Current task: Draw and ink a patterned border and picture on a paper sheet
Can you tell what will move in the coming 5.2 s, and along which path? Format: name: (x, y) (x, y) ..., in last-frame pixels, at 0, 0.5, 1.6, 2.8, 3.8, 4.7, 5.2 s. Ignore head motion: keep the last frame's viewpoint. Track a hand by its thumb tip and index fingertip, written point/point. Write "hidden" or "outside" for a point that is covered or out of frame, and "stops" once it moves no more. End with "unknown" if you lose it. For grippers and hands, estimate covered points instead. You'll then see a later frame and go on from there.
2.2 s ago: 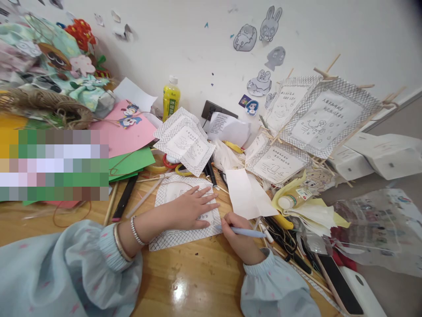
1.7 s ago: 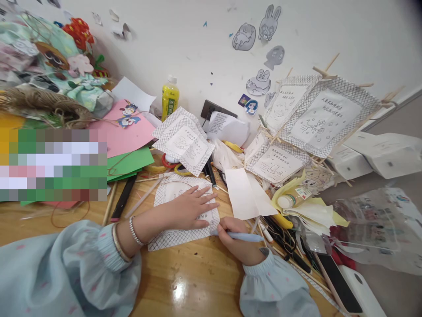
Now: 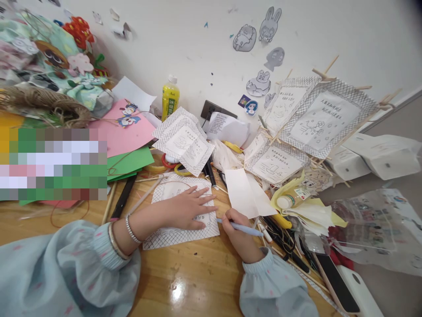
light blue pen: (241, 227) (239, 235) (237, 237) (241, 225) (241, 230) (241, 229) (252, 215)
right hand: (223, 216)/(230, 227) (219, 227)/(227, 238) (218, 228)/(226, 239) (226, 215)/(231, 226) (223, 221)/(230, 232) (222, 221)/(229, 232) (236, 206)/(240, 219)

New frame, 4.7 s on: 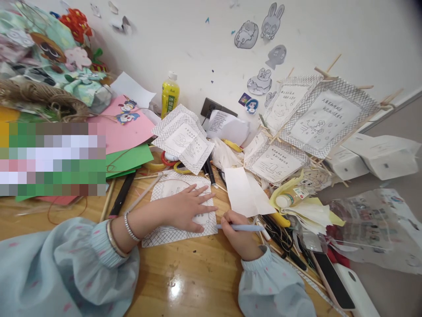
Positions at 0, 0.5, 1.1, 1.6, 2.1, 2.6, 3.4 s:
light blue pen: (240, 227) (251, 213) (254, 208) (217, 212) (218, 198) (218, 197) (233, 189)
right hand: (221, 219)/(228, 230) (235, 205)/(239, 217) (248, 196)/(241, 210) (230, 210)/(217, 193) (220, 210)/(214, 198) (219, 204)/(216, 197) (232, 203)/(234, 185)

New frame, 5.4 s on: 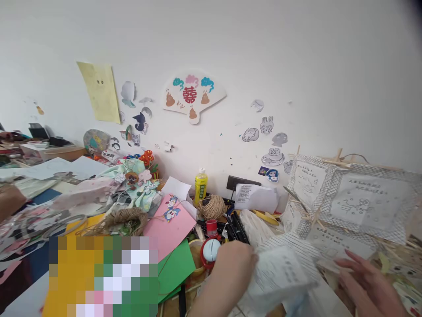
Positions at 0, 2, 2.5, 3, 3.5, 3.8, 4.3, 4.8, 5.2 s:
stack of illustrated paper sheets: (284, 271) (291, 296) (291, 294) (289, 293) (288, 294) (289, 295) (297, 308) (301, 266) (327, 232)
ball of twine: (212, 209) hidden (217, 179) (212, 192) (211, 205) stops
right hand: (333, 258)/(334, 242) (317, 288)/(297, 277) (317, 288)/(295, 277) (316, 287)/(296, 279) (313, 287)/(294, 279) (317, 290)/(296, 281) (327, 314)/(308, 304) (322, 259)/(308, 248) (349, 240)/(338, 227)

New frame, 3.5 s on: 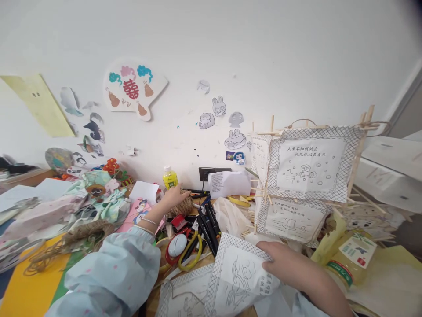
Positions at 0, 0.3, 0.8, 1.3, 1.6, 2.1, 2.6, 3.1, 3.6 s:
paper sheet with crosshatched border: (187, 298) (187, 298) (187, 298) (187, 298) (187, 298) outside outside outside outside
stack of illustrated paper sheets: (243, 276) (240, 279) (239, 292) (251, 248) (269, 210) (239, 250) (237, 248) stops
left hand: (189, 192)/(186, 188) (209, 237)/(214, 220) (216, 257)/(219, 244) (202, 254)/(211, 237) (200, 255)/(211, 246) outside/(222, 282) outside/(229, 313) outside/(225, 310) (206, 304)/(214, 283)
right hand: (269, 264)/(255, 259) (269, 267)/(255, 261) (269, 290)/(258, 283) (269, 238)/(264, 228) (285, 215)/(283, 203) (240, 265)/(228, 245) unknown

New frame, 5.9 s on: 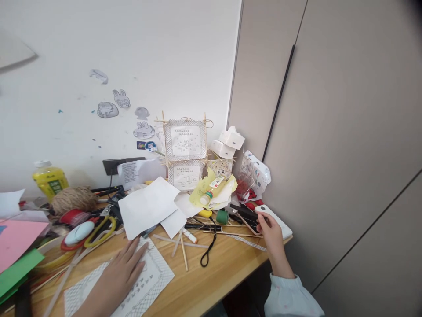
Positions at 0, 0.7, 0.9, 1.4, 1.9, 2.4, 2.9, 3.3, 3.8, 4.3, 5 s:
paper sheet with crosshatched border: (119, 285) (119, 285) (119, 285) (119, 285) (119, 285) (119, 285) (119, 285) (119, 285) (119, 285) (119, 285) (119, 300)
black marker: (247, 224) (224, 231) (220, 227) (221, 226) (221, 226) (221, 224) (210, 221) (174, 258) (173, 260) (186, 298) (225, 242)
left hand: (142, 262)/(147, 244) (142, 262)/(147, 244) (143, 261)/(147, 244) (143, 262)/(148, 245) (144, 262)/(149, 245) (139, 257)/(144, 242) (118, 262)/(139, 250) (134, 280)/(142, 262) (124, 286)/(131, 273) outside/(178, 287) outside/(143, 315)
right hand: (259, 214)/(256, 214) (237, 238)/(231, 237) (224, 224)/(218, 223) (214, 204)/(214, 204) (217, 196)/(216, 198) (220, 222)/(222, 219) (223, 223)/(218, 221) (195, 256)/(187, 249) (180, 264)/(182, 252) (156, 313)/outside (213, 238)/(203, 240)

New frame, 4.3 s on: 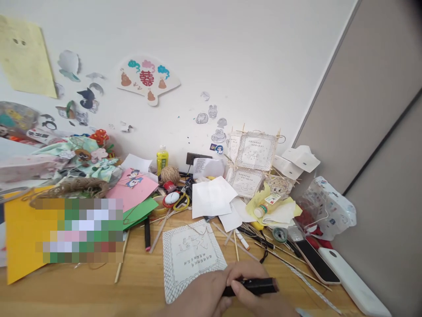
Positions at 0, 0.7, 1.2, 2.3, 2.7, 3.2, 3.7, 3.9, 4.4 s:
paper sheet with crosshatched border: (193, 259) (193, 254) (190, 258) (187, 246) (185, 242) (184, 242) (185, 243) (187, 243) (189, 249)
black marker: (249, 287) (294, 260) (254, 250) (234, 231) (231, 234) (239, 228) (241, 227) stops
left hand: (237, 298)/(251, 272) (191, 283)/(204, 277) (177, 266)/(189, 265) unknown
right hand: (231, 281)/(225, 290) (286, 248)/(272, 245) (236, 239)/(230, 234) (218, 228)/(216, 235) (215, 231)/(218, 241) (224, 223)/(223, 232) (228, 219)/(226, 227) (228, 219)/(226, 227) (233, 217)/(229, 225)

